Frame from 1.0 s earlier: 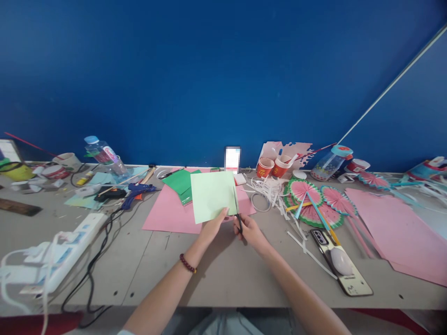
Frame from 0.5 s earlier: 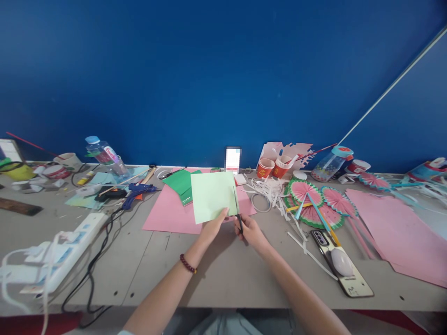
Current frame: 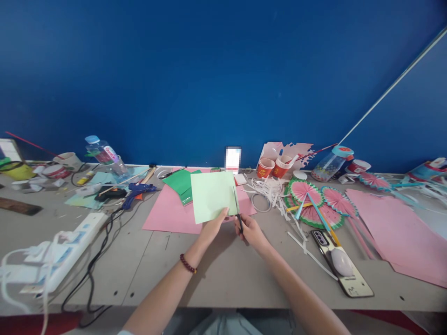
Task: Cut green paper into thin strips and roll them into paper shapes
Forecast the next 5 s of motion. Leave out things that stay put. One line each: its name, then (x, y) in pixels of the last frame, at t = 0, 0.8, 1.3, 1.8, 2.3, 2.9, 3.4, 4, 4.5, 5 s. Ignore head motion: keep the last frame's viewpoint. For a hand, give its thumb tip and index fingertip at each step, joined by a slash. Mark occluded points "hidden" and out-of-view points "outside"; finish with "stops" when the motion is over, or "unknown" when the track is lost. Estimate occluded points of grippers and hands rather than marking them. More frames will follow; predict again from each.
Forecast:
light green paper sheet: (213, 196) (213, 196) (213, 196) (215, 196) (218, 198) (218, 198) (218, 198) (219, 198) (220, 198) (222, 199)

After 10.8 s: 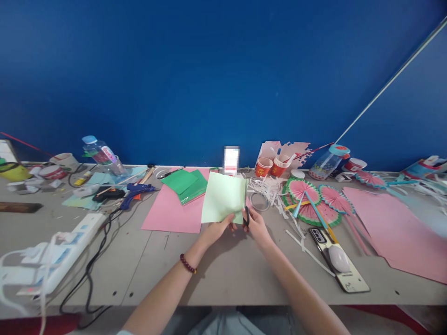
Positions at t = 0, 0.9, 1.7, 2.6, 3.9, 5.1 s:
left hand: (234, 213)/(236, 229) (235, 214)/(239, 223) (234, 216)/(238, 220) (237, 219)/(240, 226) unknown
right hand: (242, 208)/(241, 217) (244, 207)/(240, 215) (246, 207)/(243, 215) (250, 205)/(245, 213) (247, 206)/(246, 213) (237, 216)/(242, 216)

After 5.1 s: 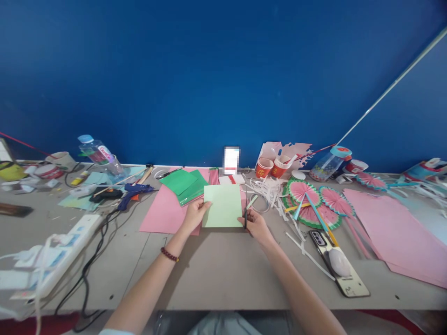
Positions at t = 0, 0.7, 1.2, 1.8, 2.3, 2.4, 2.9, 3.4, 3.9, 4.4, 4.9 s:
light green paper sheet: (223, 206) (207, 194) (199, 191) (206, 194) stops
black-handled scissors: (246, 209) (241, 212) (233, 222) stops
left hand: (213, 202)/(212, 205) (195, 196)/(196, 195) (189, 193)/(191, 194) (191, 196)/(194, 201) (193, 197)/(195, 202) (193, 197)/(195, 203) (193, 196)/(195, 203) (193, 197)/(195, 203) (192, 196)/(194, 204) stops
right hand: (237, 218)/(242, 217) (236, 214)/(238, 224) (228, 226)/(231, 231) (230, 230)/(233, 234) (231, 227)/(235, 233) stops

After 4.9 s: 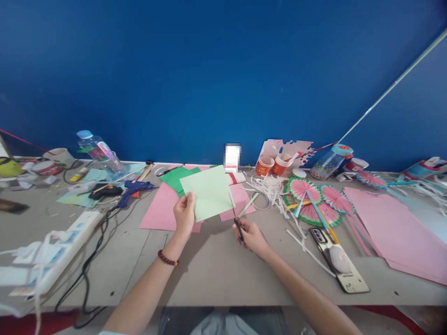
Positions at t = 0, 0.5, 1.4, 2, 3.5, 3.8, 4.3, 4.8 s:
light green paper sheet: (207, 193) (207, 193) (208, 193) (207, 192) (207, 192) (209, 194) (213, 198) (215, 199)

